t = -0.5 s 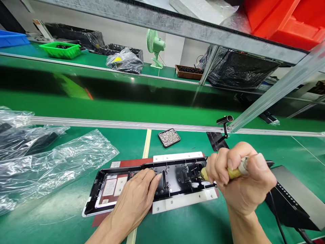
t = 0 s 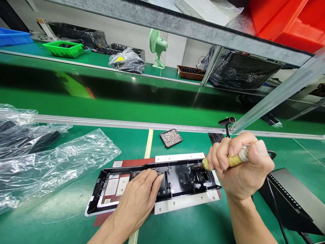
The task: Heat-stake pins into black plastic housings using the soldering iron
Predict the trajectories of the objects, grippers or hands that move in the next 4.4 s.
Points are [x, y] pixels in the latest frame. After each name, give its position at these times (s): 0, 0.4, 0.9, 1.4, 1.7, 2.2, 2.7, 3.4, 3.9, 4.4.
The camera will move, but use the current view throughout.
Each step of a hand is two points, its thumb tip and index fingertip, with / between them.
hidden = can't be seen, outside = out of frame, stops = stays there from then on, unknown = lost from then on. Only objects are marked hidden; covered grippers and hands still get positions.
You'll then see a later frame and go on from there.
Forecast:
yellow-handled soldering iron: [224, 161] [216, 158] [213, 155] [216, 153] [217, 153] [219, 154] [216, 154] [214, 154] [210, 155] [210, 155]
right hand: [249, 137]/[237, 155] [233, 134]/[224, 153] [227, 129]/[215, 149] [220, 131]/[211, 149] [219, 133]/[213, 152] [217, 134]/[211, 157] [216, 135]/[210, 157] [219, 133]/[211, 150] [222, 130]/[213, 148] [221, 130]/[213, 148]

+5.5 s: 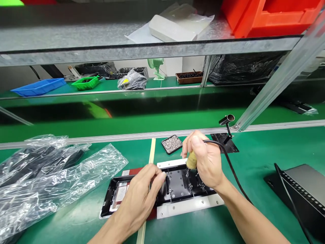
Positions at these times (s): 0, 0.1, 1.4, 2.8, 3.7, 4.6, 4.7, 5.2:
yellow-handled soldering iron: [193, 157] [194, 157] [193, 154] stops
left hand: [163, 171]/[160, 184] [169, 154]/[174, 163] [188, 123]/[204, 136] [193, 125]/[203, 146] [190, 128]/[203, 149] [190, 128]/[197, 148] [189, 128]/[193, 149] [189, 128]/[193, 149]
right hand: [193, 137]/[192, 158] [192, 137]/[190, 156] [183, 140]/[177, 146] [184, 140]/[176, 141] [186, 141]/[180, 148] [187, 140]/[178, 144] stops

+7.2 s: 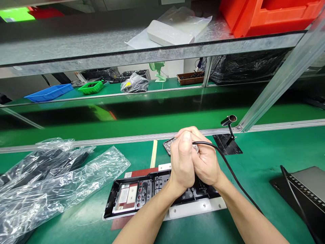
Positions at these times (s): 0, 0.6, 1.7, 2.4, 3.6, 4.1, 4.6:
right hand: [184, 144]/[182, 150] [184, 144]/[181, 149] [184, 145]/[180, 150] [186, 145]/[180, 150] [182, 146]/[180, 151] [181, 152]/[179, 153] [181, 149]/[180, 152]

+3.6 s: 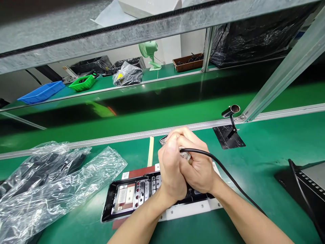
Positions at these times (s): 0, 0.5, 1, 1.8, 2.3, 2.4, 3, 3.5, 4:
left hand: [173, 138]/[189, 153] [174, 139]/[186, 161] [176, 136]/[190, 160] [174, 138]/[190, 152] [173, 138]/[187, 155] [174, 139]/[185, 157] [175, 139]/[189, 158] [173, 139]/[185, 158] [173, 140]/[185, 158]
right hand: [170, 153]/[169, 157] [169, 161]/[168, 161] [169, 157]/[169, 159] [172, 152]/[171, 159] stops

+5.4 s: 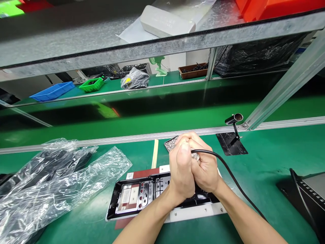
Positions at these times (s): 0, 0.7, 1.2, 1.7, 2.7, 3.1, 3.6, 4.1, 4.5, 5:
yellow-handled soldering iron: [193, 161] [191, 162] [190, 166] [190, 171] stops
left hand: [186, 142]/[195, 157] [185, 140]/[194, 159] [159, 178]/[157, 189] [165, 188]/[160, 196] stops
right hand: [182, 153]/[178, 158] [185, 150]/[178, 153] [191, 148]/[189, 159] [200, 142]/[199, 164] [204, 148]/[198, 170] [204, 149]/[200, 171] [201, 151]/[199, 171] stops

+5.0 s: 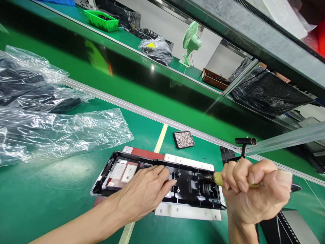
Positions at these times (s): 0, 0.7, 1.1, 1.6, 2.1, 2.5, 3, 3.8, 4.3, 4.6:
right hand: [266, 166]/[254, 183] [276, 167]/[255, 186] [279, 167]/[254, 186] [276, 167]/[253, 185] [276, 167]/[253, 184] [276, 166]/[254, 185] stops

